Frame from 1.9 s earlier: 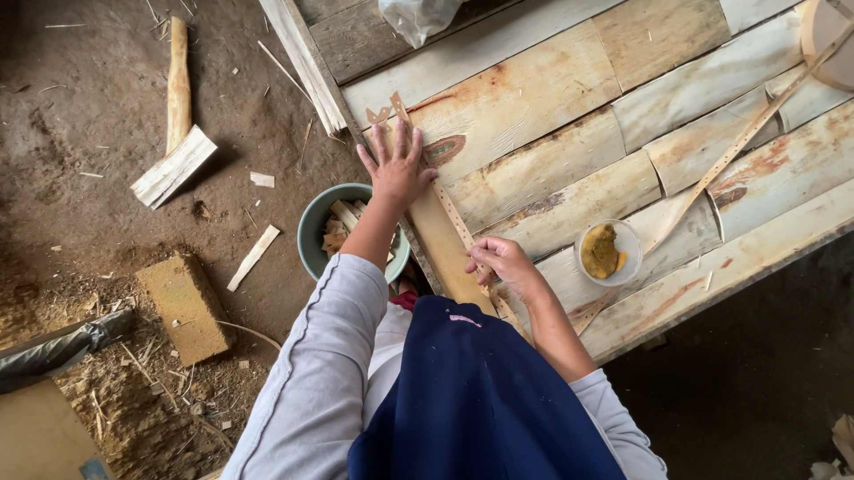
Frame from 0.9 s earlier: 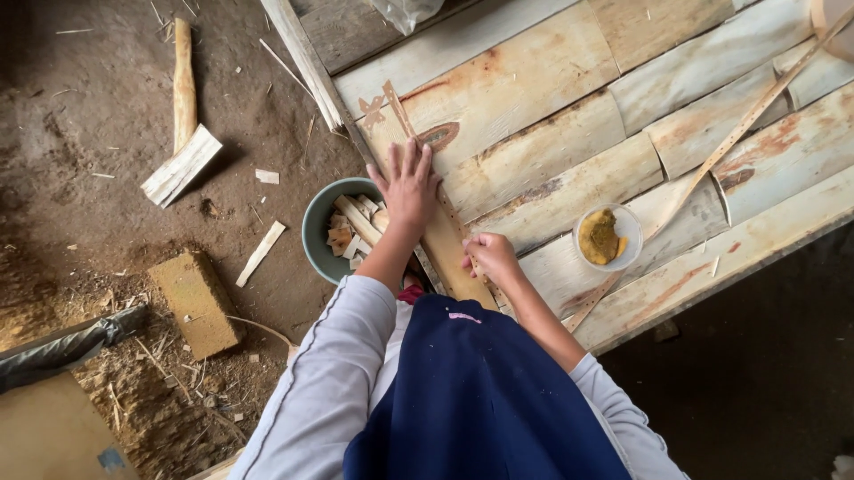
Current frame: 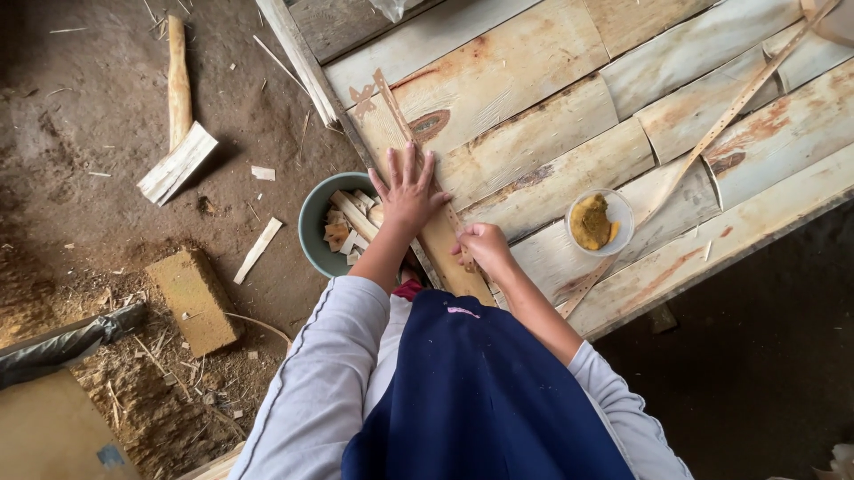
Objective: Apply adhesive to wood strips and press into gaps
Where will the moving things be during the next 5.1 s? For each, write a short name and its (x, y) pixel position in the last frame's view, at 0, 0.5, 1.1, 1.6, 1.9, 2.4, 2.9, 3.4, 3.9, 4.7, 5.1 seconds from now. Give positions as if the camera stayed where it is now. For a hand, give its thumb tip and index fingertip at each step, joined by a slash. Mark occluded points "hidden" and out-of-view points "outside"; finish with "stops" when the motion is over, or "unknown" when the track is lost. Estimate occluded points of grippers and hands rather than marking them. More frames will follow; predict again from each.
perforated brown paper tape strip: (460, 233) (468, 242) (471, 245) (475, 262) (479, 265) (482, 267) (485, 273) (491, 278) (491, 283) (510, 319) (508, 319)
left hand: (453, 197)/(433, 155) (444, 198)/(441, 174) (447, 199)/(442, 176) (447, 200)/(441, 175) (457, 211)/(443, 172) (458, 219)/(453, 188) (469, 232)/(462, 197) (474, 238)/(462, 198) (474, 238)/(462, 199) (471, 244)/(471, 218) (475, 258)/(475, 232)
right hand: (457, 235)/(454, 247) (467, 248)/(465, 245) (472, 254)/(471, 246) (472, 265)/(479, 256) (476, 268)/(481, 262) (475, 269)/(482, 268) (479, 275)/(483, 276) (489, 280)/(486, 281) (494, 296)/(489, 281) (505, 315)/(505, 323) (506, 316)/(504, 324)

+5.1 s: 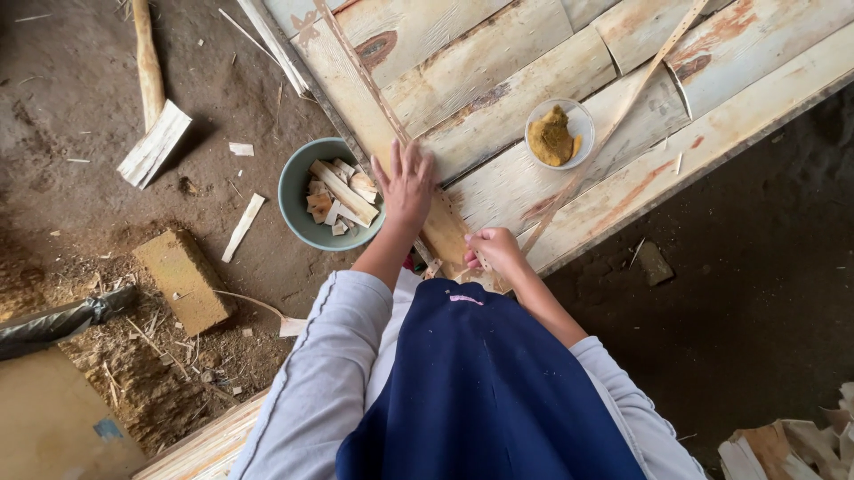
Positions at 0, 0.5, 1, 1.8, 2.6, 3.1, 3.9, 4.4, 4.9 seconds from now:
perforated brown paper tape strip: (468, 237) (469, 240) (480, 252) (486, 254) (480, 254) (480, 254) (468, 236) (478, 251) (478, 255)
clear plastic cup with yellow sponge: (559, 133) (559, 133) (559, 133) (559, 133) (521, 187) stops
left hand: (435, 184)/(432, 156) (448, 193)/(431, 159) (460, 210)/(437, 168) (464, 215)/(437, 169) (462, 218)/(437, 170) unknown
right hand: (468, 238)/(468, 247) (468, 243)/(468, 250) (473, 245)/(475, 253) (484, 255)/(491, 262) (493, 226)/(503, 189) (504, 222)/(499, 213) (466, 235)/(468, 235) (478, 251)/(476, 260) (495, 239)/(505, 238)

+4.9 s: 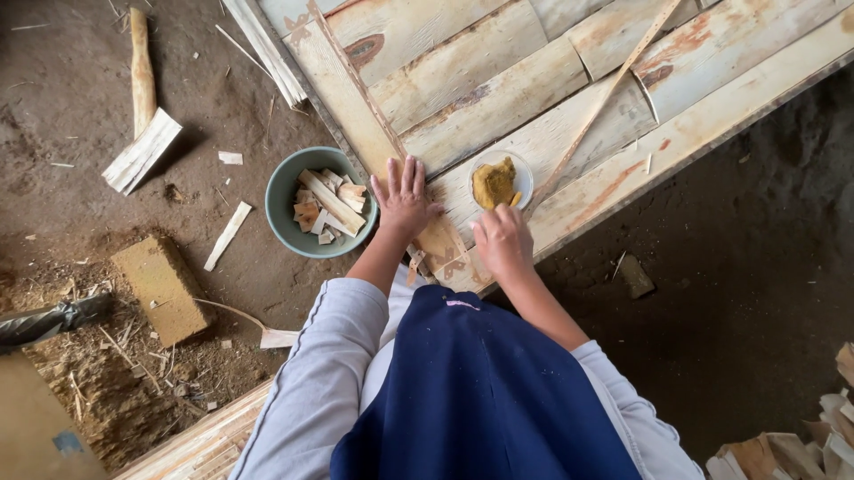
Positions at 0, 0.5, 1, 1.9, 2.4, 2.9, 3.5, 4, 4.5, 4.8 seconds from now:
perforated brown paper tape strip: (462, 244) (462, 244) (458, 239) (473, 256) (481, 266) stops
left hand: (443, 208)/(420, 163) (445, 208)/(420, 164) (445, 209)/(420, 165) (444, 208)/(420, 164) (445, 206)/(420, 164) (440, 206)/(423, 162) (453, 222)/(433, 183) (457, 231)/(446, 202) (469, 248)/(452, 209) (471, 248)/(452, 211)
right hand: (476, 226)/(485, 226) (469, 210)/(480, 181) (451, 238)/(455, 234) (470, 260)/(467, 269) (477, 269)/(474, 278) (478, 278)/(473, 289) (476, 272)/(476, 289) (473, 270)/(475, 286) (474, 268)/(476, 280) (474, 268)/(476, 277)

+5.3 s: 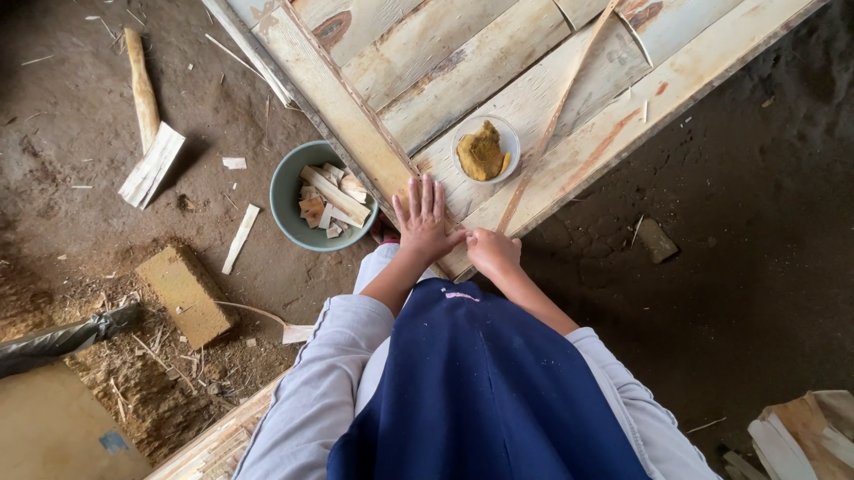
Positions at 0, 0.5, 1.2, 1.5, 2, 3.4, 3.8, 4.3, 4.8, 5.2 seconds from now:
perforated brown paper tape strip: (470, 237) (493, 219) (503, 200) (506, 196) (495, 200) (514, 173) (508, 166) (504, 147) (577, 134) (540, 125)
left hand: (469, 236)/(438, 185) (470, 242)/(438, 185) (463, 223)/(419, 166) (460, 210)/(405, 158) (411, 163)/(383, 135) (466, 255)/(474, 237) (473, 217)/(484, 171) (471, 178)/(484, 148) (548, 189)/(551, 200) (519, 192)/(524, 202)
right hand: (472, 238)/(471, 244) (476, 228)/(478, 234) (467, 239)/(485, 223) (462, 231)/(483, 217) (438, 226)/(448, 219) (472, 194)/(487, 196) (470, 179)/(470, 169) (545, 130)/(547, 108) (630, 67)/(614, 64) (564, 70)/(563, 72)

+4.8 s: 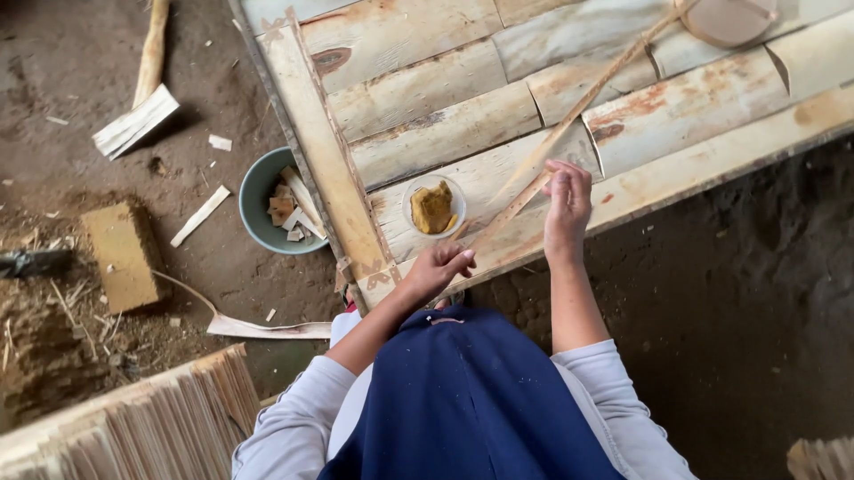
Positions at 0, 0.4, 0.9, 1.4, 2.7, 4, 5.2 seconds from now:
perforated brown paper tape strip: (507, 213) (484, 195) (444, 205) (437, 226) (488, 156) (456, 167) (456, 224)
left hand: (473, 254)/(475, 265) (450, 249)/(454, 259) (428, 234)/(432, 244) (424, 222)/(433, 234) (487, 230)/(471, 173) (449, 229)/(451, 233) (454, 251)/(459, 259)
right hand: (559, 170)/(549, 163) (513, 154)/(518, 155) (433, 255)/(418, 217) (466, 211)/(459, 160) (507, 87)/(497, 92) (457, 83)/(467, 60) (471, 236)/(428, 204)

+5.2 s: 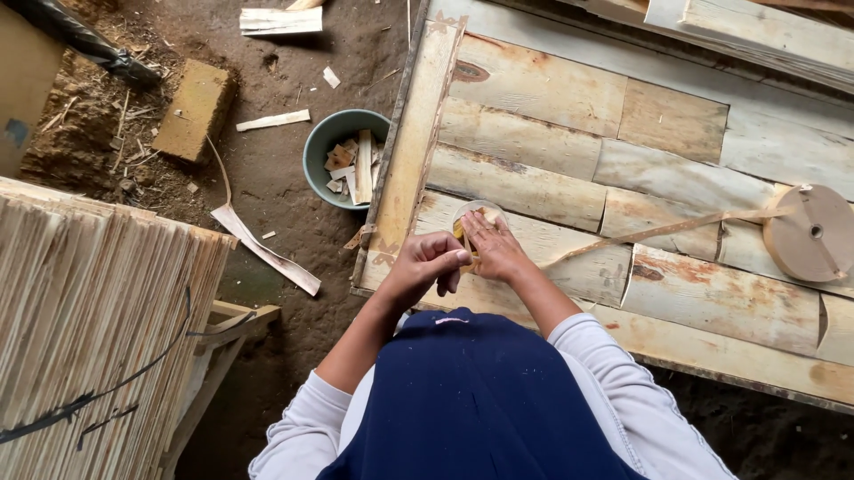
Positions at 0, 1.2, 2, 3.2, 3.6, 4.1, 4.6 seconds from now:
perforated brown paper tape strip: (478, 245) (476, 264) (582, 296) (752, 223) (764, 180) (668, 148) (629, 142)
left hand: (468, 254)/(466, 264) (461, 289)/(457, 295) (524, 314)/(527, 311) (766, 163)/(734, 157) outside (692, 45)/(687, 40) (636, 68)/(637, 60)
right hand: (480, 269)/(463, 220) (455, 267)/(452, 231) (548, 198)/(543, 189) (809, 201)/(805, 175) (766, 163)/(766, 143) (675, 151)/(666, 155) (635, 139)/(626, 145)

